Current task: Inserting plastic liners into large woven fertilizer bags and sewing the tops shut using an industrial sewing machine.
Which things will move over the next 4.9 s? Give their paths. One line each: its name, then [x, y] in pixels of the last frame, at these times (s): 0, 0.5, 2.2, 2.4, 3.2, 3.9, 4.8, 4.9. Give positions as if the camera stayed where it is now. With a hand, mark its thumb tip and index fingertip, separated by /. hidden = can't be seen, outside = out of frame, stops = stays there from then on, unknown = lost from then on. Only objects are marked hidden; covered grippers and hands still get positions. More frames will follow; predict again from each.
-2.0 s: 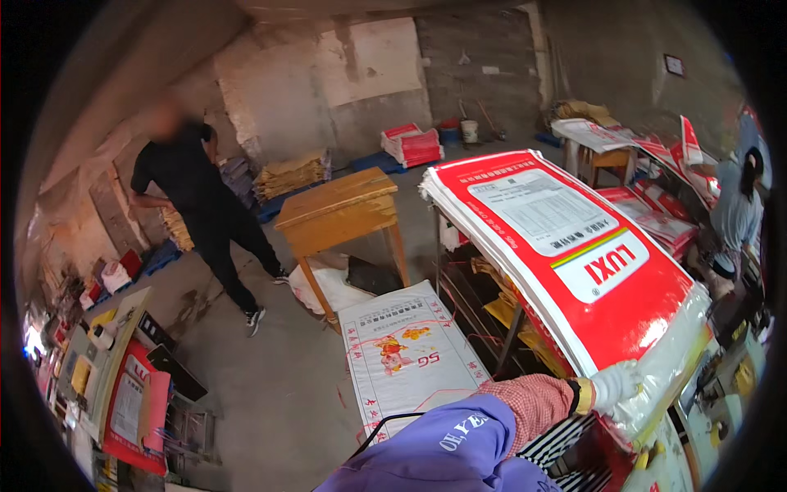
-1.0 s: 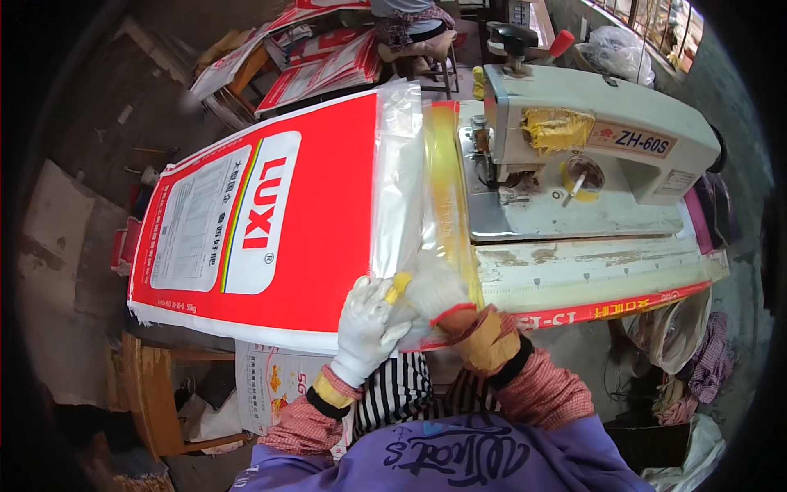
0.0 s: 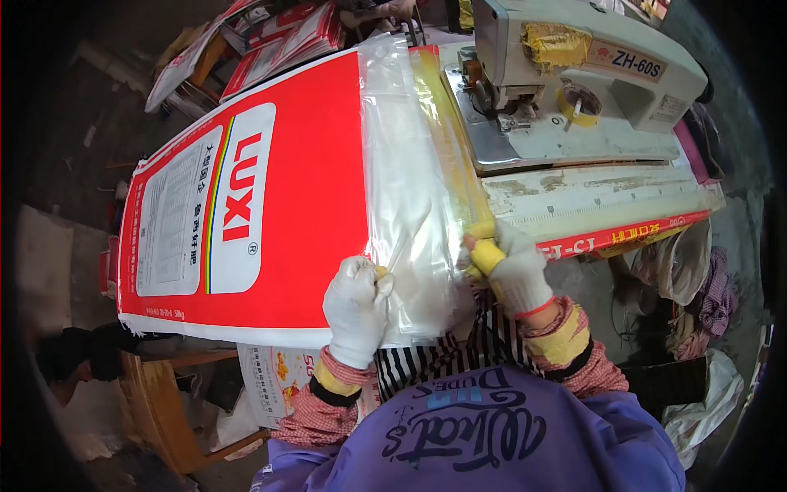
red and white LUXI woven bag with liner: [277, 209] [275, 207] [250, 220] [267, 240] [257, 220] [302, 252] [333, 277] [350, 274]
left hand: [389, 281]/[378, 280] [357, 265]/[363, 273] [363, 309]/[371, 298] [375, 86]/[387, 60] outside outside [402, 14]/[393, 13] [430, 53]/[424, 52]
right hand: [469, 242]/[467, 238] [380, 275]/[386, 270] [331, 147]/[321, 143] [308, 199]/[312, 186] [260, 294]/[260, 291] [542, 230]/[563, 197] [418, 248]/[417, 231] [453, 276]/[441, 254]

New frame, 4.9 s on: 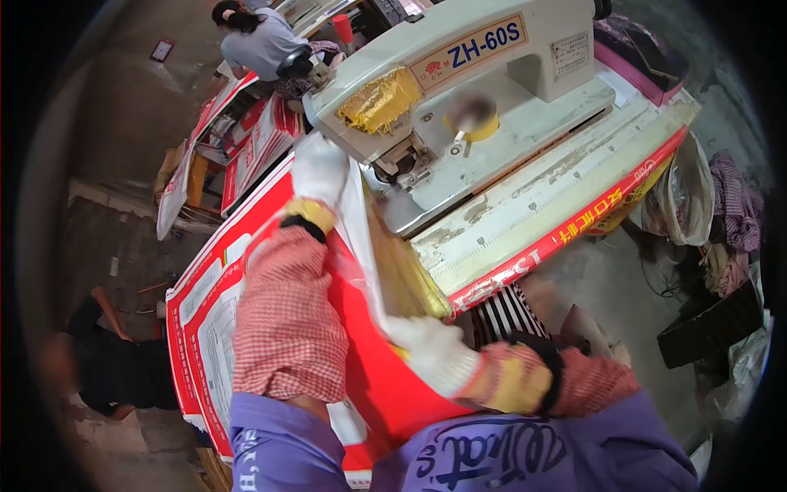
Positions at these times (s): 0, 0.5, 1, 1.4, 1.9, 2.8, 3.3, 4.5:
red and white LUXI woven bag with liner: [350, 344] [366, 305] [342, 308] [343, 283] [382, 285] [316, 276] [325, 280] [288, 206]
left hand: [335, 144]/[332, 145] [377, 165]/[381, 159] [374, 198]/[373, 202] [328, 124]/[328, 116] [385, 214]/[399, 203] [404, 433]/[398, 431] [444, 410]/[447, 398] [391, 320]/[379, 292]
right hand: [392, 338]/[382, 322] [504, 333]/[500, 306] [500, 365]/[510, 353] [441, 269]/[441, 257] [415, 216]/[413, 216] [408, 228]/[411, 220] [426, 228]/[433, 208] [376, 228]/[381, 221]

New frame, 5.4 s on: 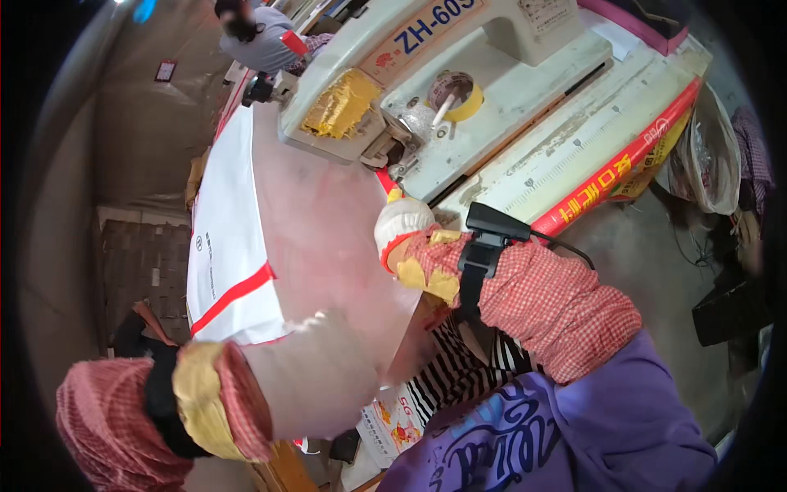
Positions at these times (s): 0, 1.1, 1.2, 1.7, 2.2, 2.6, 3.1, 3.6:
red and white LUXI woven bag with liner: [277, 234] [275, 262] [275, 267] [291, 258] [298, 211] [288, 233] [274, 202] [253, 267]
left hand: [338, 410]/[326, 379] [411, 395]/[407, 391] [417, 400]/[413, 396] [440, 415]/[433, 406] [435, 351]/[435, 339] [384, 382]/[388, 370] [374, 191]/[371, 189] [324, 346]/[328, 331]
right hand: [400, 214]/[409, 205] [361, 183]/[370, 165] [385, 213]/[404, 195] [408, 207]/[419, 205] [484, 240]/[491, 235] [419, 210]/[422, 205] [391, 198]/[381, 193] [459, 165]/[445, 134]

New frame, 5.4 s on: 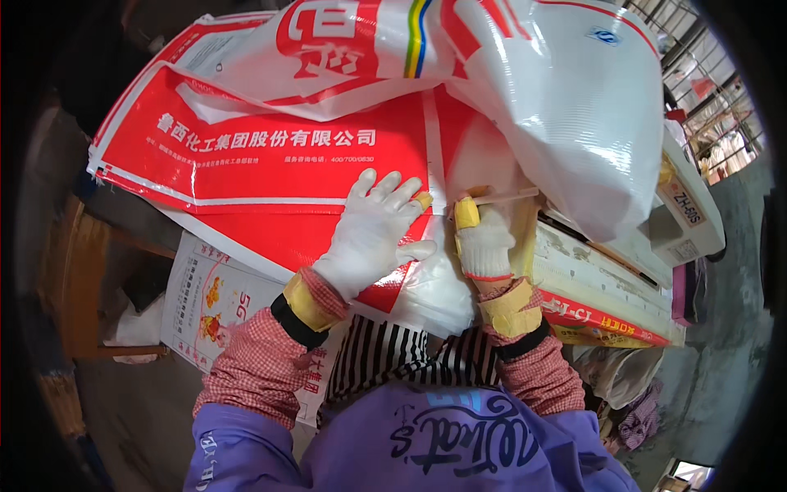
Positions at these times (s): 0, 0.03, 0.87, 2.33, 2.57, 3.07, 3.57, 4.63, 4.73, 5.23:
red and white LUXI woven bag with liner: [393, 92] [391, 89] [398, 101] [425, 44] [458, 47] [366, 39] [407, 43] [301, 193] [302, 194] [287, 199]
small white stick: [504, 197] [502, 194] [501, 202] [666, 221] stops
left hand: [426, 245]/[417, 197] [427, 245]/[418, 197] [430, 247]/[423, 201] [326, 153]/[327, 109] [242, 125]/[242, 93] outside [166, 117]/[169, 99] [262, 390]/[276, 372] [261, 384]/[273, 365] [242, 335]/[247, 325]
right hand: [454, 196]/[458, 210] [453, 198]/[459, 211] [456, 210]/[463, 215] [573, 165]/[570, 155] [714, 175]/[704, 130] [601, 232]/[577, 218] [537, 254]/[523, 241] [492, 255]/[483, 240] [493, 254]/[484, 241] [525, 219]/[521, 201]

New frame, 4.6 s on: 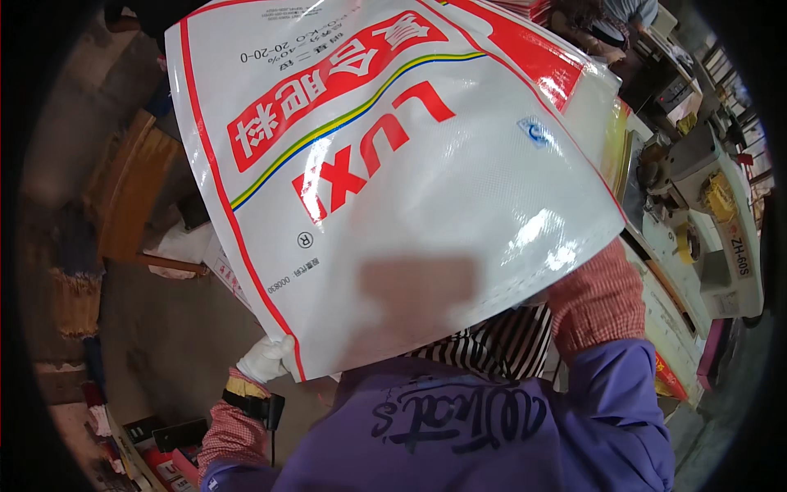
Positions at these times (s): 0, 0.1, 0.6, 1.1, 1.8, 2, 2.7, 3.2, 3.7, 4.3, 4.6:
red and white LUXI woven bag with liner: [369, 154] [370, 154] [338, 168] [239, 293] [285, 275] [298, 285] [289, 314] stops
red and white LUXI woven bag with liner: [541, 68] [541, 68] [541, 68] [541, 68] [541, 68] [541, 68] [541, 68] [483, 109] [475, 88] [438, 92] [447, 91]
left hand: [292, 338]/[310, 324] [292, 333]/[309, 317] [286, 282]/[293, 274] [310, 400]/[309, 397] [324, 359]/[322, 358] [313, 364]/[315, 363] [360, 240]/[359, 216] [485, 214]/[479, 214] [492, 145]/[476, 161] [397, 259]/[406, 253] [402, 325]/[404, 319]
right hand: [549, 253]/[544, 234] [551, 251]/[545, 236] [590, 223]/[588, 203] [399, 266]/[395, 259] [403, 253]/[399, 235] [392, 281]/[391, 267] [493, 345]/[481, 335] [555, 234]/[546, 229] [501, 242]/[508, 241] [461, 148]/[452, 141] [550, 86]/[543, 84]

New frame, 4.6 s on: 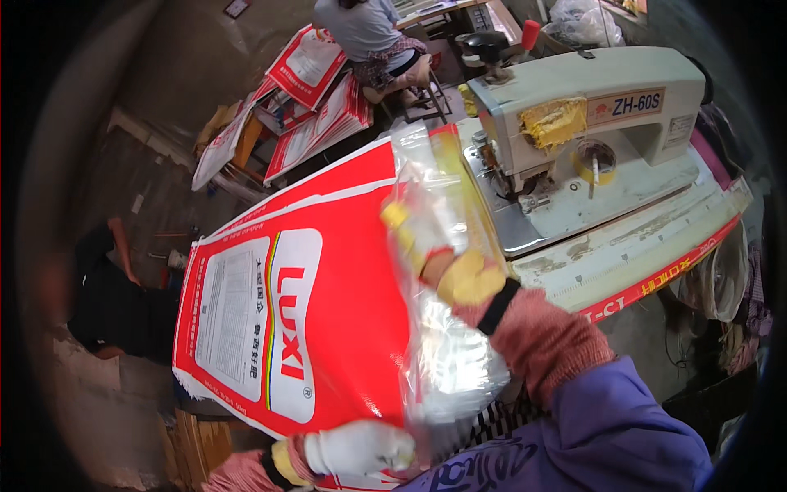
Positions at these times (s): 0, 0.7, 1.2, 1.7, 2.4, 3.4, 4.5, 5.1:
red and white LUXI woven bag with liner: [314, 320] [321, 351] [279, 320] [331, 330] [350, 346] [399, 340] [381, 321] [388, 325]
left hand: [400, 457]/[399, 453] [364, 193]/[365, 189] [289, 80]/[285, 82] [320, 88]/[308, 88] [384, 111]/[366, 108] [454, 183]/[458, 173] [412, 137]/[406, 131] [539, 201]/[538, 196]
right hand: [381, 214]/[384, 209] [350, 297]/[351, 284] [384, 402]/[370, 412] [494, 327]/[494, 309] [501, 328]/[503, 321] [567, 366]/[563, 355] [525, 297]/[523, 288] [505, 222]/[503, 219]

